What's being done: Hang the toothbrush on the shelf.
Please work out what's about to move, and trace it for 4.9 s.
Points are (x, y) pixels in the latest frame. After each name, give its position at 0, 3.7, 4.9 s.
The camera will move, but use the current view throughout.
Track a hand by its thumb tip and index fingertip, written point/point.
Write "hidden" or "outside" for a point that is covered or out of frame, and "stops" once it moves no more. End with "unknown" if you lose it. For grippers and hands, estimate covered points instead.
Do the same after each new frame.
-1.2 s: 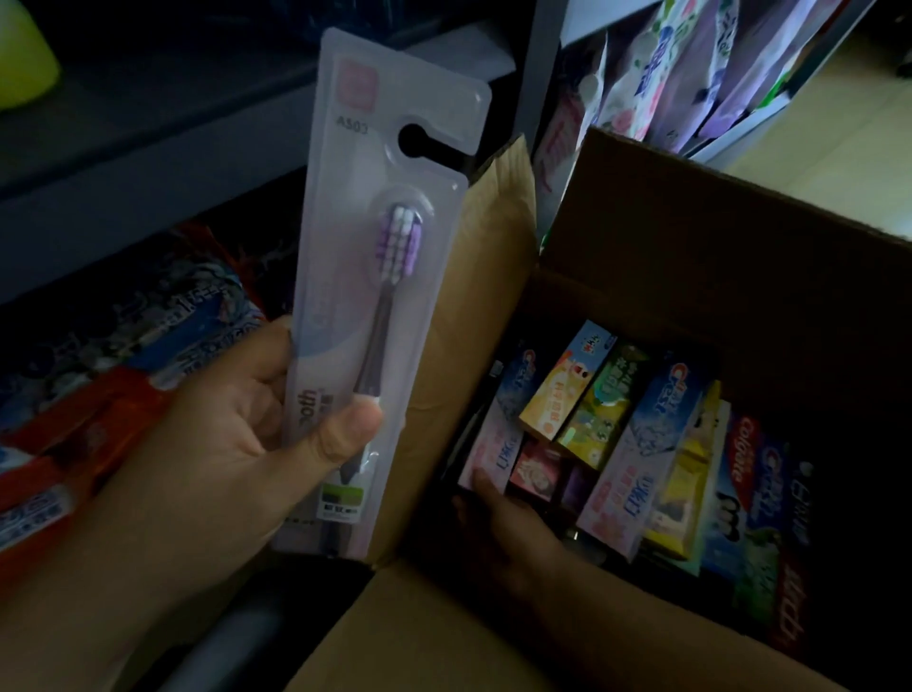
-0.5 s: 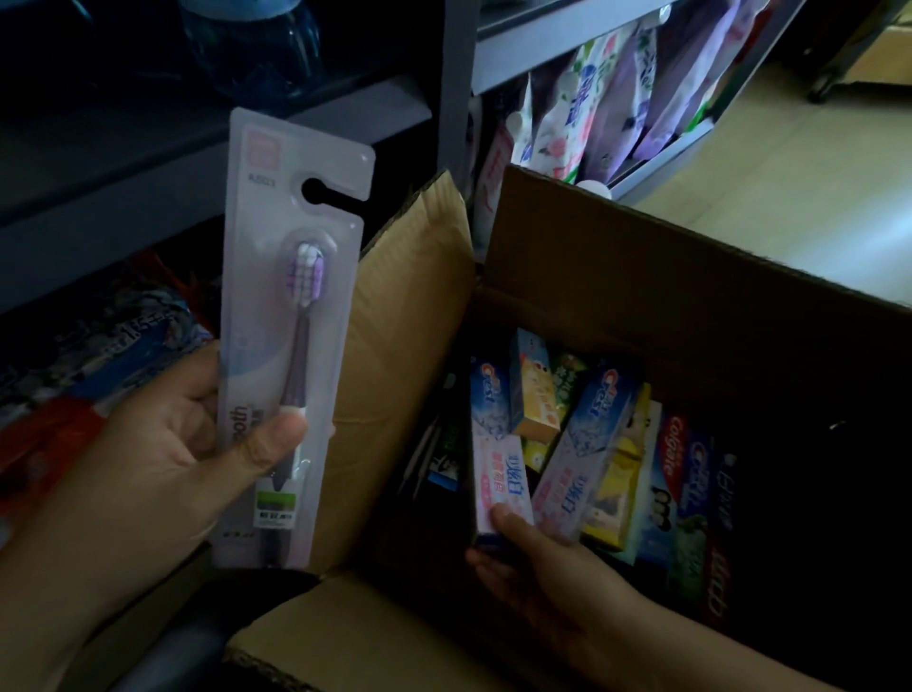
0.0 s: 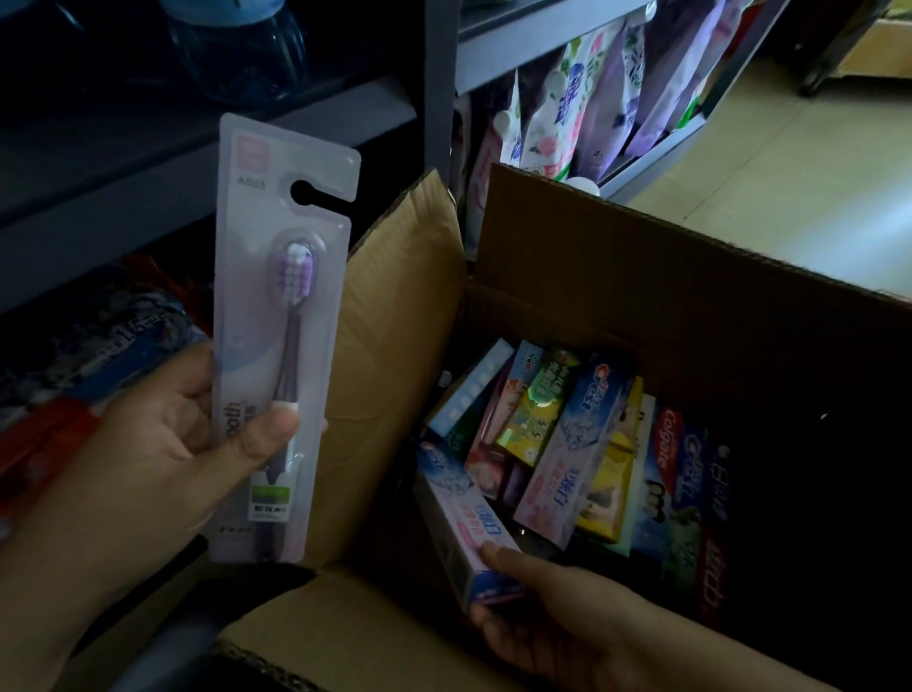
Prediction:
purple toothbrush pack: (281, 342) (296, 336) (276, 324)
pink and blue Crest toothpaste box: (463, 521) (663, 488) (663, 488)
left hand: (275, 445)/(298, 368) (308, 437)/(303, 382) (287, 422)/(299, 374)
right hand: (462, 559)/(462, 584) (637, 522)/(639, 521) (389, 478)/(397, 482)

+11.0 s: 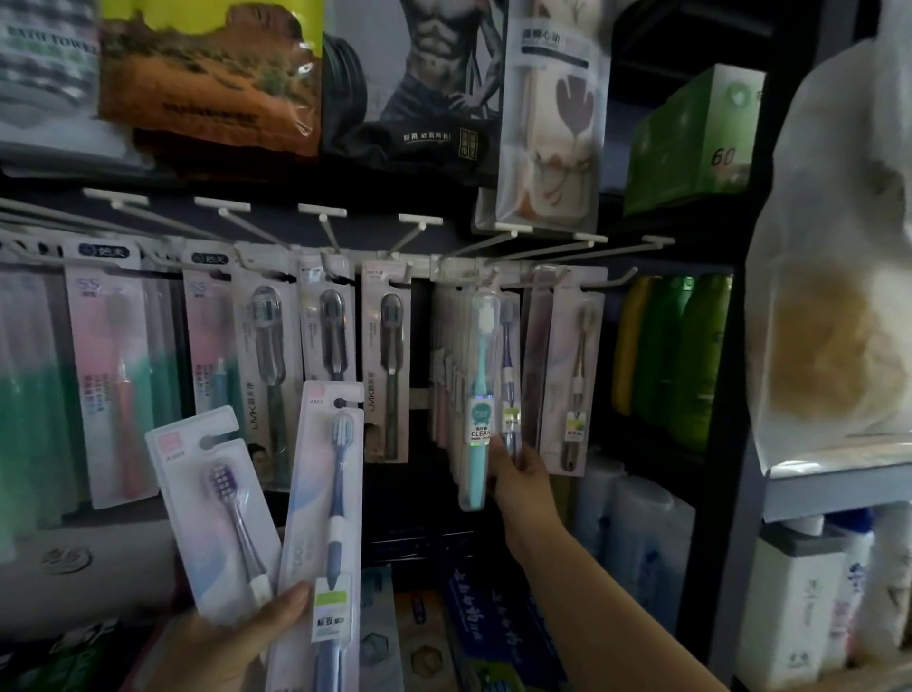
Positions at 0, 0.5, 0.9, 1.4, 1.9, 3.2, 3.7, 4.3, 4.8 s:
purple toothbrush pack: hidden (292, 583) (370, 664) (344, 634) (323, 610) (529, 392) (519, 393) (520, 395) hidden
blue toothbrush pack: (510, 378) (493, 432) (493, 432) (493, 432) hidden hidden hidden hidden hidden
blue toothbrush pack: hidden (393, 560) (503, 507) (531, 388) (510, 379) hidden hidden hidden hidden
right hand: (490, 439)/(489, 440) (493, 544)/(494, 555) (513, 610)/(530, 565) (539, 413)/(554, 394) (508, 480)/(513, 488) (529, 404)/(545, 378) (519, 414)/(536, 402) outside unknown

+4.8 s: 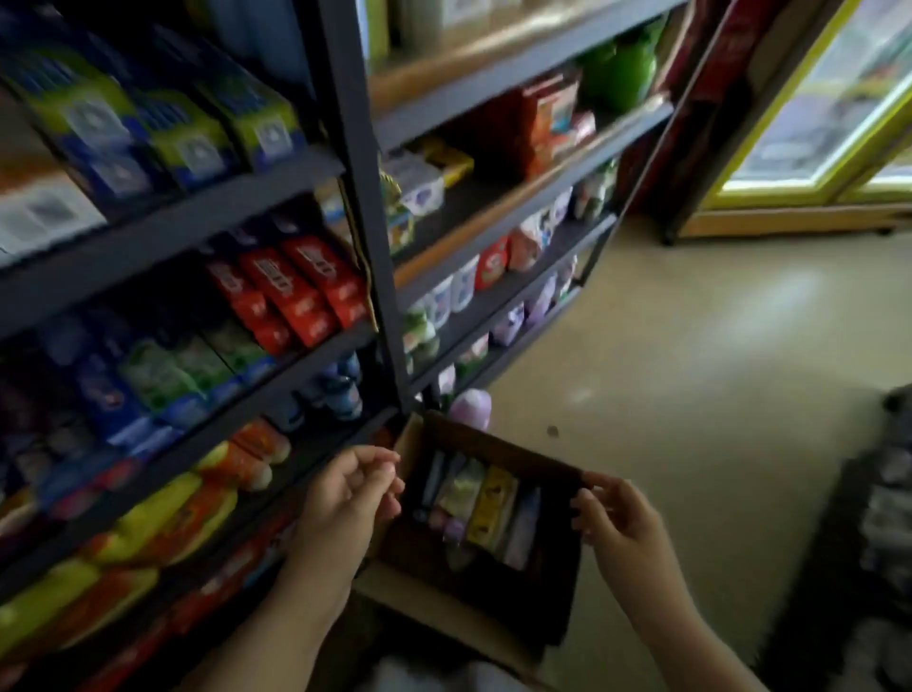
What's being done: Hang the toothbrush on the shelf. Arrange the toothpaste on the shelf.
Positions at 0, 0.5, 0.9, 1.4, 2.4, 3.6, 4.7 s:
pink and blue Crest toothpaste box: hidden hidden hidden (511, 529) (468, 513) (195, 441) outside
pink and blue Crest toothpaste box: hidden hidden hidden (529, 521) (489, 507) (239, 411) outside
left hand: (388, 464)/(400, 464) (420, 532)/(428, 530) (432, 538)/(439, 537) (454, 538)/(460, 536) (489, 529)/(482, 519) (204, 434)/(259, 398) outside
right hand: (578, 495)/(571, 483) (516, 577)/(516, 569) (498, 576)/(516, 566) (500, 540)/(543, 532) (457, 546)/(488, 518) (269, 461)/(283, 466) unknown

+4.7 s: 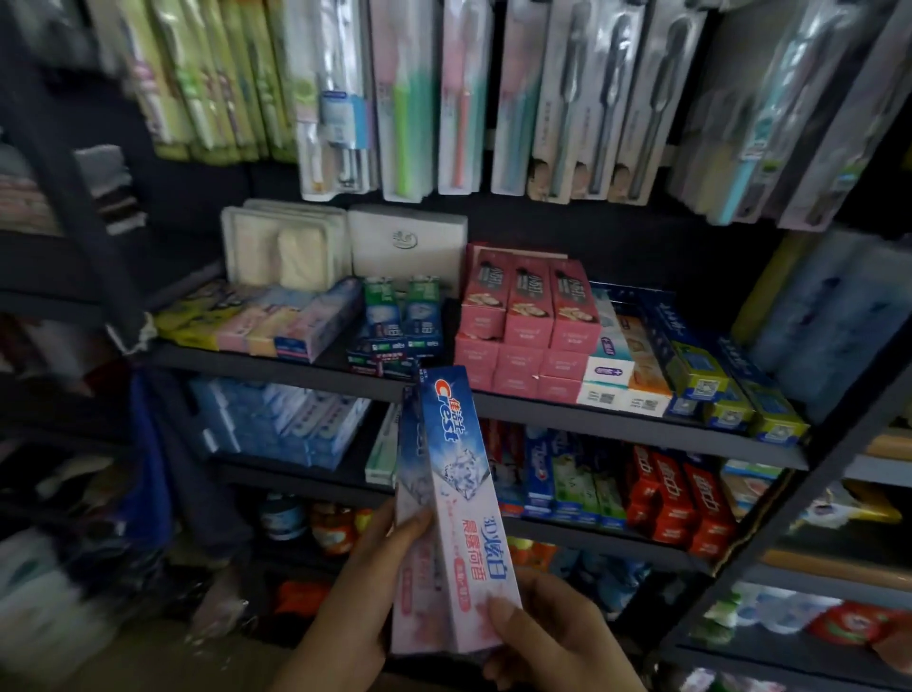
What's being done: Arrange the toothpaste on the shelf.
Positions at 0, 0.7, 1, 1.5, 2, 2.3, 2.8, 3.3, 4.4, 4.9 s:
pink and blue Crest toothpaste box: (418, 521) (263, 371) (274, 350) (278, 318) (213, 309) (212, 318) (222, 320) (215, 321) (298, 294) (324, 291)
pink and blue Crest toothpaste box: (467, 507) (289, 333) (283, 308) (312, 260) (282, 294) (303, 303) (317, 304) (325, 310) hidden (291, 331)
left hand: (447, 512)/(442, 492) (256, 401)/(277, 371) (266, 342)/(309, 347) (260, 347)/(285, 324) (198, 345)/(220, 328) (199, 352)/(219, 332) (208, 354)/(231, 333) (206, 357)/(226, 332) (273, 319)/(284, 314) (229, 392)/(235, 391)
right hand: (466, 588)/(473, 577) (278, 395)/(288, 399) (280, 349)/(282, 366) (332, 290)/(326, 306) (293, 327)/(278, 339) (321, 323)/(310, 342) (323, 322)/(314, 347) (326, 355)/(320, 357) (305, 329)/(290, 351) (320, 319)/(319, 344)

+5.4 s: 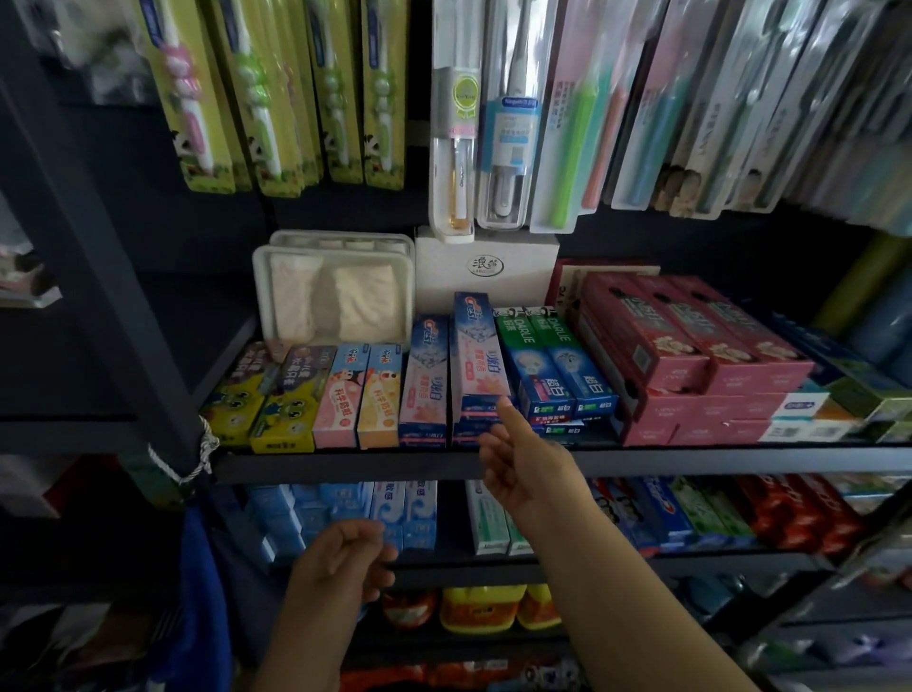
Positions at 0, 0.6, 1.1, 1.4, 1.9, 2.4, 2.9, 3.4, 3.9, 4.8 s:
left hand: (375, 534)/(388, 536) (647, 676)/(657, 691) outside outside outside outside outside outside outside outside
right hand: (491, 399)/(484, 427) outside outside outside outside outside outside outside outside outside

